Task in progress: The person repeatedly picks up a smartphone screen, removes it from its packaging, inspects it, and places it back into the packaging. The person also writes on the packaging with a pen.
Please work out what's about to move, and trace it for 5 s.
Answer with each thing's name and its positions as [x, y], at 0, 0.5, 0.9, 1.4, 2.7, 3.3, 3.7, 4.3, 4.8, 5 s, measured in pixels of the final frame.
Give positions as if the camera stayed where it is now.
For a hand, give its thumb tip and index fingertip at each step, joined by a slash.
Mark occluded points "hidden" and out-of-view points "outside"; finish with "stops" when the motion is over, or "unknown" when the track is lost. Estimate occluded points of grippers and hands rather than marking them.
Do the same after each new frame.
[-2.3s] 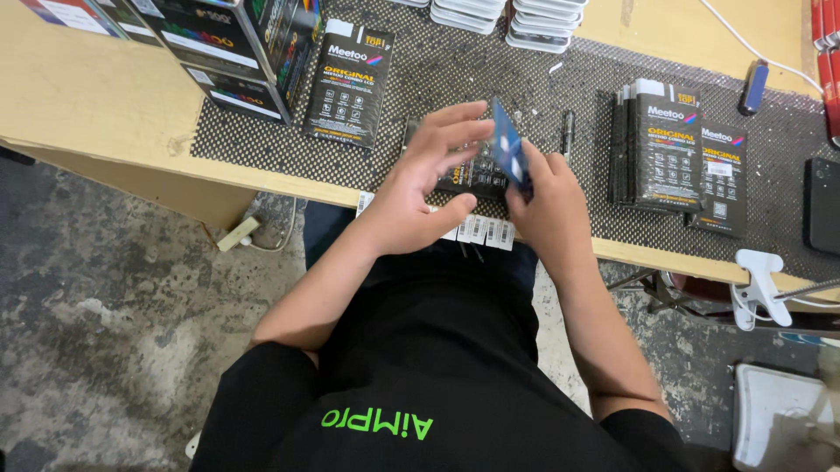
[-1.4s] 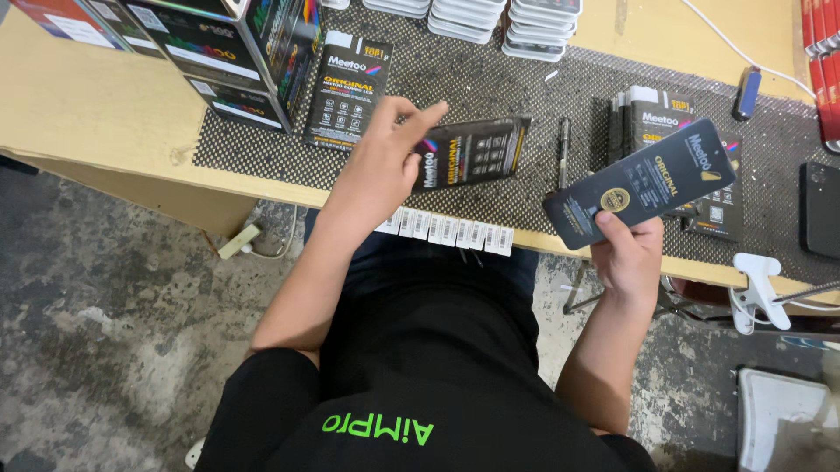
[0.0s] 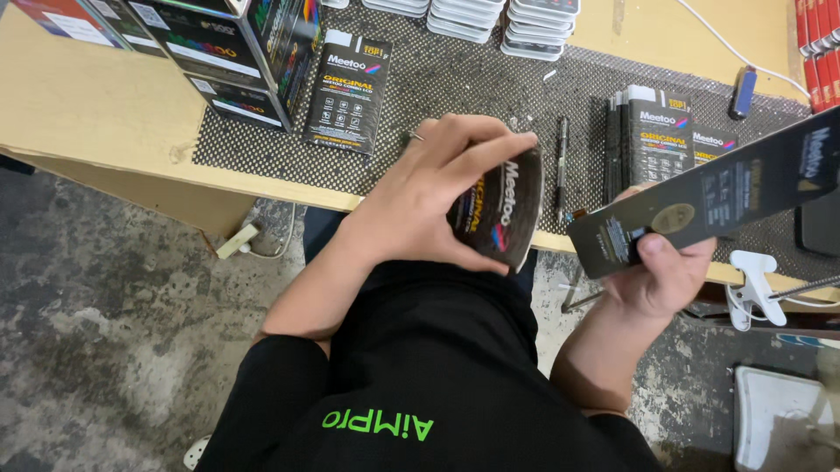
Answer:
smartphone screen with blue back: [711, 194] [682, 174] [645, 153] [570, 160] hidden hidden hidden hidden hidden hidden
black Meetoo packaging sleeve: [486, 203] [462, 184] [469, 189] [499, 175] [703, 126] [659, 123] [675, 132] stops
black Meetoo packaging sleeve: [346, 92] [346, 92] [346, 92] [346, 92] [346, 92] [346, 92] [346, 92] [397, 98] [403, 115] [425, 121]
left hand: [513, 277]/[523, 146] [497, 230]/[517, 130] [515, 253]/[536, 128] [534, 210]/[534, 111] [639, 243]/[657, 173] [612, 248]/[639, 175] [545, 229]/[557, 178] [419, 144]/[406, 108] [416, 149]/[385, 87] [427, 160]/[414, 92]
right hand: [646, 244]/[672, 200] [617, 228]/[637, 198] [584, 184]/[597, 165] [557, 198]/[567, 135] [687, 175]/[706, 163] [661, 178]/[686, 164] [652, 231]/[646, 227] [553, 202]/[546, 197] [527, 199]/[522, 197] [531, 195]/[525, 193]

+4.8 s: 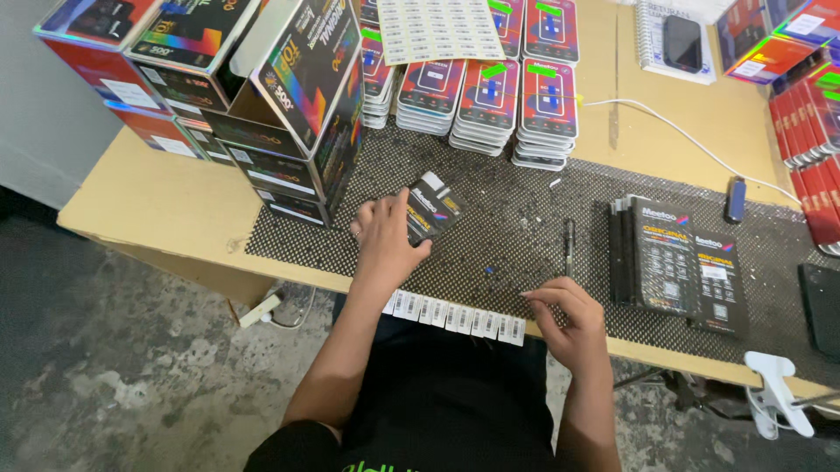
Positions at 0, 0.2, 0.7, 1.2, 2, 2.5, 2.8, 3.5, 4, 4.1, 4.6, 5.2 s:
black Meetoo packaging sleeve: [420, 216] [440, 223] [499, 278] [521, 300] [440, 251] [401, 222] stops
smartphone screen with blue back: hidden hidden hidden hidden [607, 283] [615, 290] [598, 292] [535, 303] [501, 183] [505, 178] [503, 189] [506, 195]
left hand: [430, 251]/[405, 199] [440, 261]/[430, 205] [482, 319]/[513, 265] [489, 329]/[537, 290] [426, 293]/[449, 231] [418, 252]/[403, 211] [434, 251]/[394, 211] [503, 328]/[537, 293] [497, 282]/[481, 182] [504, 276]/[490, 178] [480, 298]/[491, 193] [488, 302]/[486, 193]
right hand: [532, 304]/[528, 303] [536, 301]/[530, 299] [567, 289]/[565, 287] [554, 307]/[553, 319] [656, 305]/[641, 318] [663, 307]/[649, 326] [649, 309]/[632, 328] [560, 271]/[575, 298] [528, 300]/[503, 280] [513, 302]/[498, 279] [517, 289]/[499, 293] [513, 296]/[507, 327]

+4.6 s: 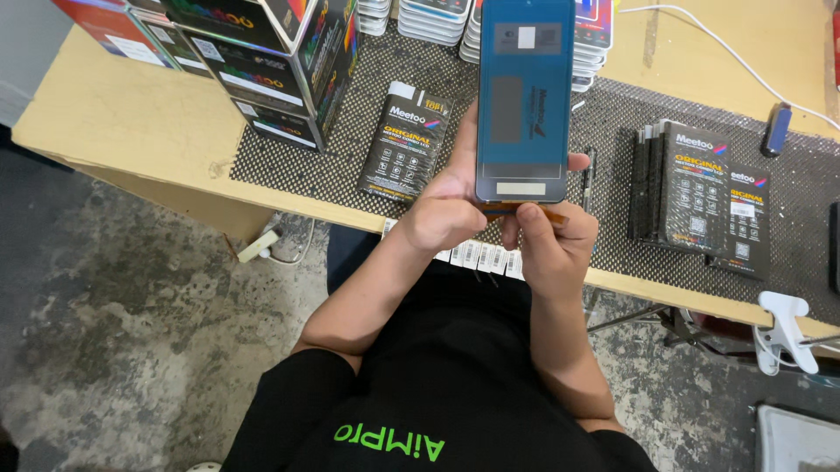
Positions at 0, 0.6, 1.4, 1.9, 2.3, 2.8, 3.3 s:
smartphone screen with blue back: [525, 94] [528, 101] [529, 102] [523, 97] [525, 99] [523, 98] [552, 116]
left hand: [490, 223]/[510, 98] [500, 228]/[504, 98] [510, 193]/[508, 100] [503, 186]/[500, 93] [502, 189]/[500, 99] [497, 191]/[504, 98] [527, 234]/[518, 127]
right hand: [532, 215]/[510, 220] [527, 222]/[518, 257] [500, 230]/[509, 245] [531, 218]/[517, 250] [554, 223]/[516, 246] [520, 239]/[510, 240] [540, 229]/[525, 253]

